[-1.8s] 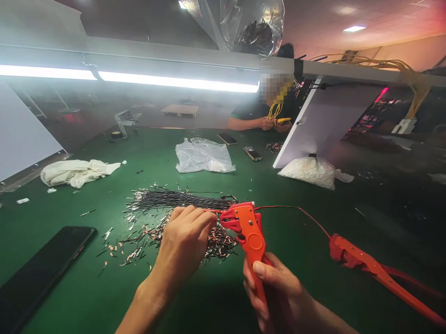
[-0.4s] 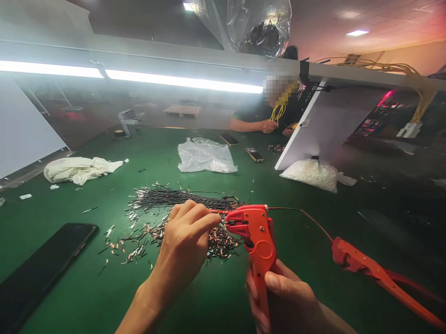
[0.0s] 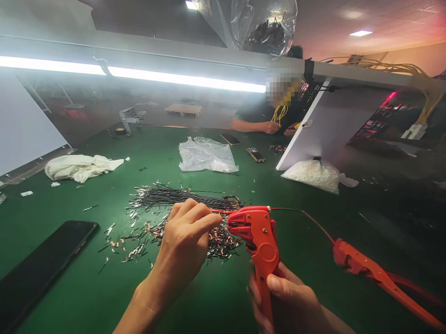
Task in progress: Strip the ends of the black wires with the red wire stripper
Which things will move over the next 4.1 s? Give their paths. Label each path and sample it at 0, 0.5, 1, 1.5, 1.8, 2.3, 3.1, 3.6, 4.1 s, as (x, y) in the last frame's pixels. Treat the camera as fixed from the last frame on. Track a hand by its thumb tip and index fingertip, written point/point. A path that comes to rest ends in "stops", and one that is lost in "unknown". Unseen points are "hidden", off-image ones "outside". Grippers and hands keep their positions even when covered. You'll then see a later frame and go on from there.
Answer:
red and orange wire stripper: (263, 250) (265, 252) (268, 250) (282, 227) (288, 221) (277, 223) (277, 222) (259, 232) (241, 235)
short black wire: (225, 220) (225, 220) (225, 220) (237, 232) (244, 239) (255, 251) (256, 257) hidden hidden
left hand: (206, 218)/(220, 227) (209, 217)/(221, 227) (212, 217)/(219, 225) (205, 218)/(218, 224) (234, 238)/(242, 242) (239, 245)/(249, 248) (242, 247)/(249, 251) (244, 254)/(244, 265) (228, 266)/(241, 267)
right hand: (267, 276)/(256, 291) (269, 291)/(253, 288) (269, 286)/(261, 300) (272, 249)/(258, 245) (268, 243)/(264, 234) (256, 252)/(257, 246) (258, 253)/(259, 247) (259, 258)/(253, 248) (254, 255)/(248, 246)

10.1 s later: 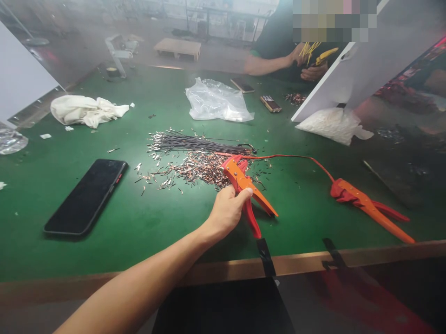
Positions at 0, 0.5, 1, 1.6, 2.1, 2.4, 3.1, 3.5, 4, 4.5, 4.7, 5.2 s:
red and orange wire stripper: (245, 188) (244, 187) (229, 168) (276, 146) (265, 169) (261, 176) (263, 176) (264, 183) (265, 179) (257, 179) (259, 177) (263, 178)
left hand: (253, 189)/(246, 200) (252, 190)/(247, 200) (237, 172)/(239, 175) (225, 161)/(228, 169) (205, 163)/(217, 153) (192, 164)/(207, 148) (224, 187)/(239, 178) (231, 188)/(239, 189) (236, 188)/(241, 199) (235, 191)/(244, 196) (231, 187)/(238, 188) (215, 172)/(223, 167)

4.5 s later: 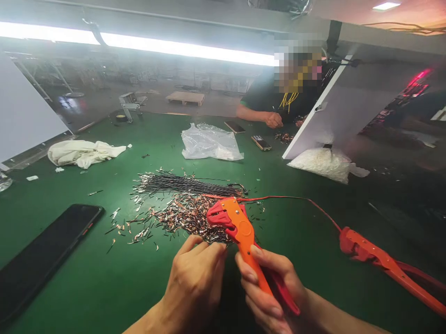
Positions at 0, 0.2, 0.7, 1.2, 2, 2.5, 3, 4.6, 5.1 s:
red and orange wire stripper: (245, 238) (248, 233) (251, 237) (247, 246) (247, 251) (248, 253) (250, 250) (250, 246) (254, 246)
left hand: (219, 253)/(229, 262) (215, 246)/(222, 249) (194, 229)/(202, 225) (193, 229)/(202, 226) (192, 229)/(204, 232) (195, 231)/(206, 233) (197, 230)/(208, 229) (189, 229)/(201, 233) (189, 230)/(202, 233)
right hand: (251, 245)/(254, 278) (251, 242)/(244, 268) (262, 276)/(241, 282) (265, 306)/(240, 301) (263, 313)/(244, 311) (260, 314)/(245, 301) (264, 302)/(254, 321) (261, 295)/(244, 309) (265, 293)/(251, 311)

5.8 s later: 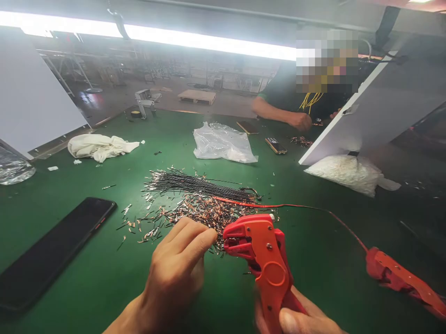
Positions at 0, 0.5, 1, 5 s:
left hand: (202, 238)/(218, 244) (205, 241)/(221, 244) (212, 240)/(222, 246) (209, 243)/(220, 241)

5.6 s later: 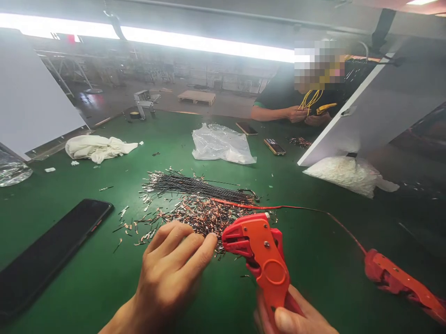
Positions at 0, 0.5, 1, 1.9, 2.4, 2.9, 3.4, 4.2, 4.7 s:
red and orange wire stripper: hidden (283, 231) (253, 238) (255, 238) (255, 238) (255, 238) (255, 238) (255, 238) (265, 226)
short black wire: (220, 241) hidden hidden (248, 279) (250, 285) (255, 293) hidden hidden hidden
left hand: (202, 244)/(217, 244) (193, 237)/(209, 236) (208, 249)/(218, 246) (245, 293)/(245, 288) (245, 299)/(246, 300) (249, 301)/(252, 310) (233, 293)/(243, 287) (222, 264)/(233, 262) (212, 254)/(218, 238)

